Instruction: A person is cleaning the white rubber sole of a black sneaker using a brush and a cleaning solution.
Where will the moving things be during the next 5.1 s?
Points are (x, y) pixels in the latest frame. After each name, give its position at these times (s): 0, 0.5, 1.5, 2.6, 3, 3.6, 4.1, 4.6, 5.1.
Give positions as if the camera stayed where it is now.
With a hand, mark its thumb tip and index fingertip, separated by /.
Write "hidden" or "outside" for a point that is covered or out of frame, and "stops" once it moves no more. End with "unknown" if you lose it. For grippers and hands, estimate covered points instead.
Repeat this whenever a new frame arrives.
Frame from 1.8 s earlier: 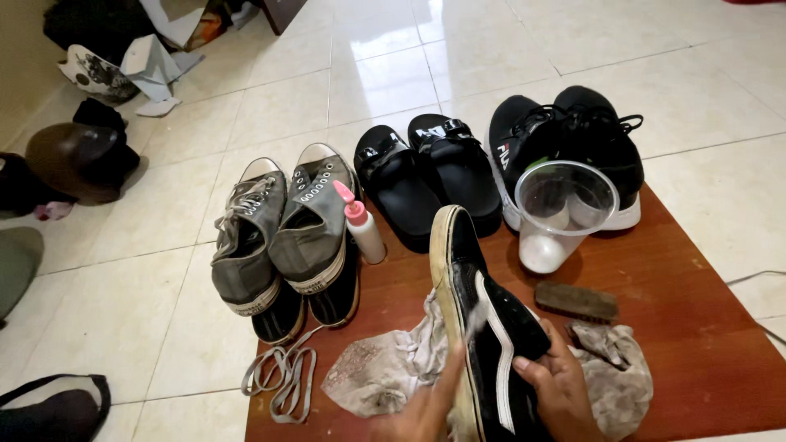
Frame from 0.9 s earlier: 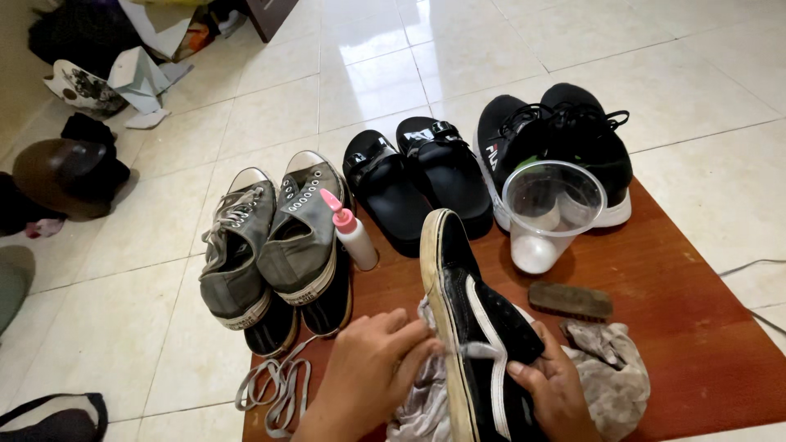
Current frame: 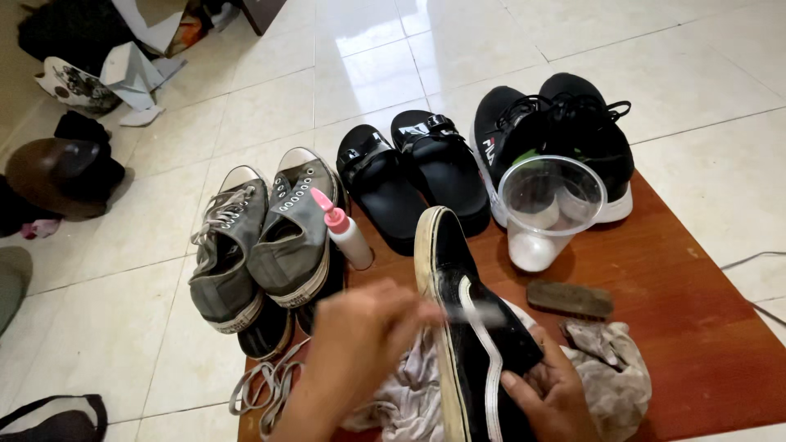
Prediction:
clear plastic toothbrush: (448, 313) (424, 284) (420, 288) (479, 352) (483, 338) (462, 322) (445, 296) (434, 276) (465, 321)
left hand: (434, 304)/(421, 317) (428, 291)/(415, 305) (419, 295)/(409, 309) (472, 346)/(455, 347) (480, 339)/(447, 351) (461, 324)/(435, 338) (446, 296)/(423, 315) (443, 283)/(413, 309) (461, 317)/(436, 337)
right hand: (500, 374)/(502, 334) (500, 376)/(501, 333) (503, 374)/(504, 334) (505, 377)/(514, 319) (501, 380)/(497, 343) (500, 377)/(499, 357) (499, 379)/(501, 314) (495, 375)/(496, 319) (497, 372)/(500, 314)

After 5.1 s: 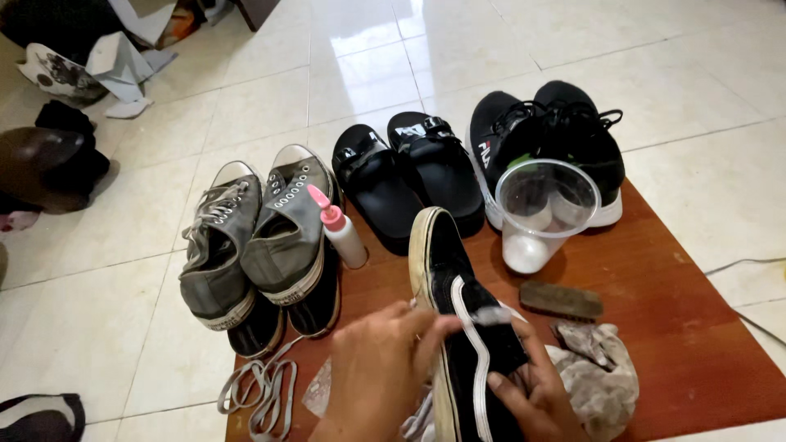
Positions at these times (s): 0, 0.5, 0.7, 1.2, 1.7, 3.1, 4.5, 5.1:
clear plastic toothbrush: (459, 320) (428, 322) (436, 351) (424, 341) (411, 333) (421, 376) (444, 349) (452, 354)
left hand: (456, 317)/(431, 337) (424, 324)/(405, 338) (432, 348)/(412, 356) (417, 341)/(407, 345) (412, 343)/(405, 346) (411, 370)/(410, 371) (439, 352)/(412, 358) (446, 352)/(417, 358)
right hand: (489, 372)/(493, 315) (488, 375)/(490, 313) (491, 374)/(498, 312) (493, 374)/(505, 316) (494, 375)/(505, 318) (487, 399)/(487, 338) (482, 418)/(483, 371) (481, 419)/(477, 366)

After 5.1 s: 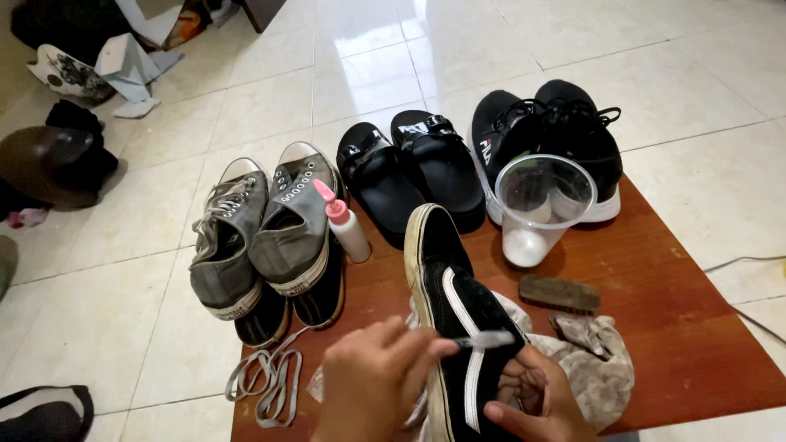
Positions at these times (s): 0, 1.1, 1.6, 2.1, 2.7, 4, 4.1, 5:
black sneaker with white side stripe: (462, 328) (461, 332) (469, 333) (465, 331) (466, 338) (482, 338) (481, 335) (475, 336)
clear plastic toothbrush: (457, 343) (427, 347) (461, 302) hidden hidden (492, 215) (494, 217) (423, 359)
left hand: (451, 341)/(423, 347) (422, 354)/(416, 357) (440, 313)/(434, 308) (479, 187)/(504, 205) (541, 192)/(560, 196) (457, 231)/(477, 216) (446, 237)/(469, 220) (384, 380)/(394, 368)
right hand: (484, 408)/(481, 358) (493, 417)/(477, 346) outside/(487, 331) (508, 361)/(489, 332) (511, 352)/(482, 342) (506, 435)/(492, 324) stops

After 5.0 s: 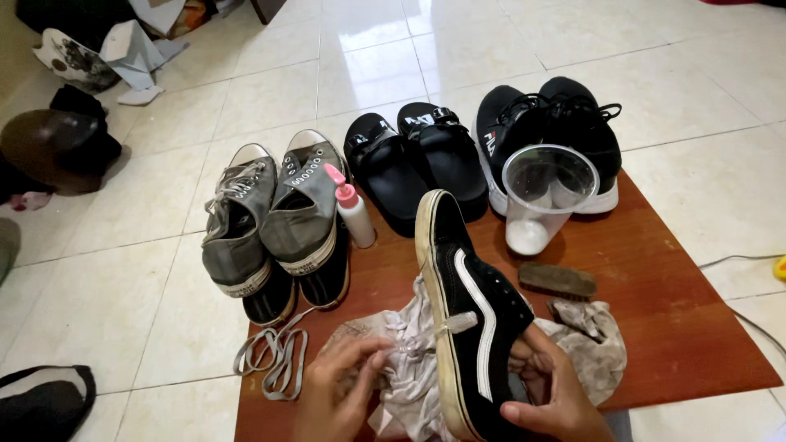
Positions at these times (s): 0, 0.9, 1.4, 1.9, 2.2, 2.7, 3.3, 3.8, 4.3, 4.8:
clear plastic toothbrush: (422, 336) (443, 393) (444, 401) (444, 399) (450, 403) (475, 425) (434, 324) (451, 323) (452, 410) (452, 441)
left hand: (384, 355)/(394, 345) (417, 383)/(395, 403) (423, 402)/(406, 409) (419, 390)/(416, 394) (422, 390)/(410, 396) (443, 403)/(432, 409) (413, 340)/(404, 350) (429, 339)/(410, 352) (425, 399)/(407, 412) (416, 428)/(410, 433)
right hand: (504, 405)/(490, 303) (508, 424)/(486, 308) (498, 425)/(511, 316) (497, 436)/(507, 321) outside/(515, 326) outside/(501, 320) outside/(510, 330) outside/(507, 331) outside/(509, 326) (487, 434)/(497, 316)

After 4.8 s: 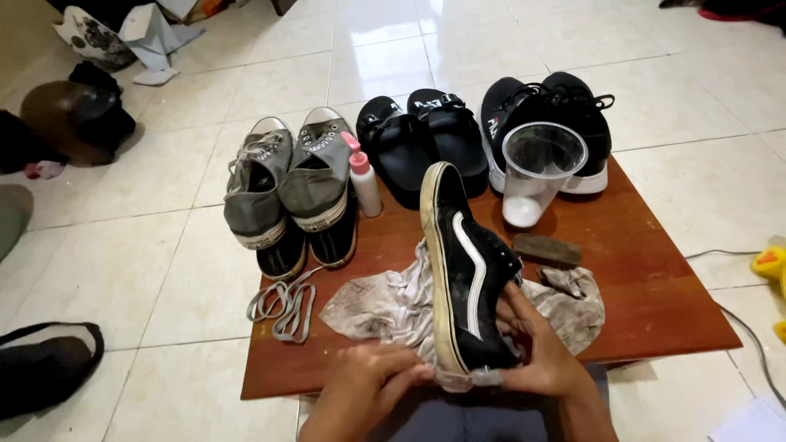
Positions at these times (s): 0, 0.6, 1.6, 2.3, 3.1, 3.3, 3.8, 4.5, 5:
clear plastic toothbrush: (453, 377) (452, 380) (418, 342) (448, 366) (430, 345) (428, 342) (461, 372) (462, 364) (466, 356)
left hand: (422, 364)/(415, 371) (426, 372)/(424, 378) (404, 351)/(405, 361) (419, 358)/(418, 368) (413, 347)/(410, 356) (406, 345)/(411, 360) (428, 360)/(433, 364) (439, 361)/(429, 368) (433, 347)/(415, 359)

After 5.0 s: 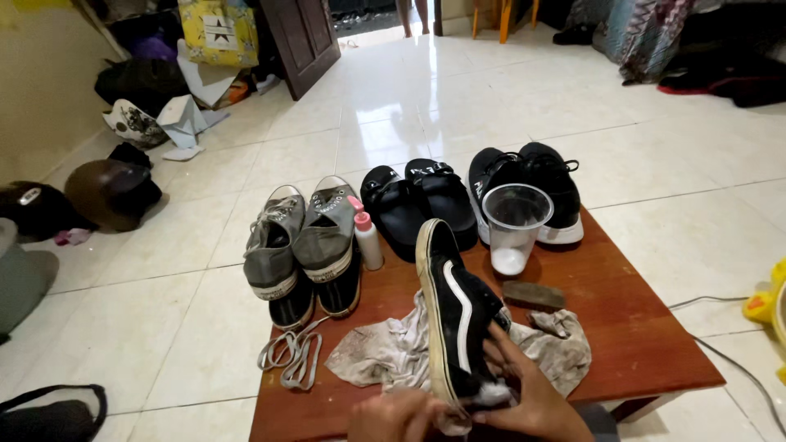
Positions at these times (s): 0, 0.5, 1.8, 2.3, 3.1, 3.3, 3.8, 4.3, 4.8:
black sneaker with white side stripe: (459, 312) (458, 314) (455, 310) (457, 310) (452, 312) (448, 318) (428, 321) (431, 326) (435, 328)
clear plastic toothbrush: (464, 401) (442, 378) (456, 399) (456, 398) (439, 414) (414, 398) (467, 374) (514, 411) (512, 426)
left hand: (433, 393)/(416, 406) (422, 383)/(415, 402) (428, 401)/(424, 409) (428, 402)/(419, 416) (419, 418)/(408, 421) (391, 403)/(393, 414) (445, 412)/(455, 406) (456, 421)/(456, 411) (463, 433)/(456, 413)
right hand: (475, 419)/(493, 322) (473, 418)/(492, 321) (471, 421)/(487, 327) (472, 422)/(490, 324) (469, 420)/(482, 329) (475, 412)/(462, 345) (457, 423)/(448, 378) (526, 433)/(502, 425) (519, 421)/(507, 416)

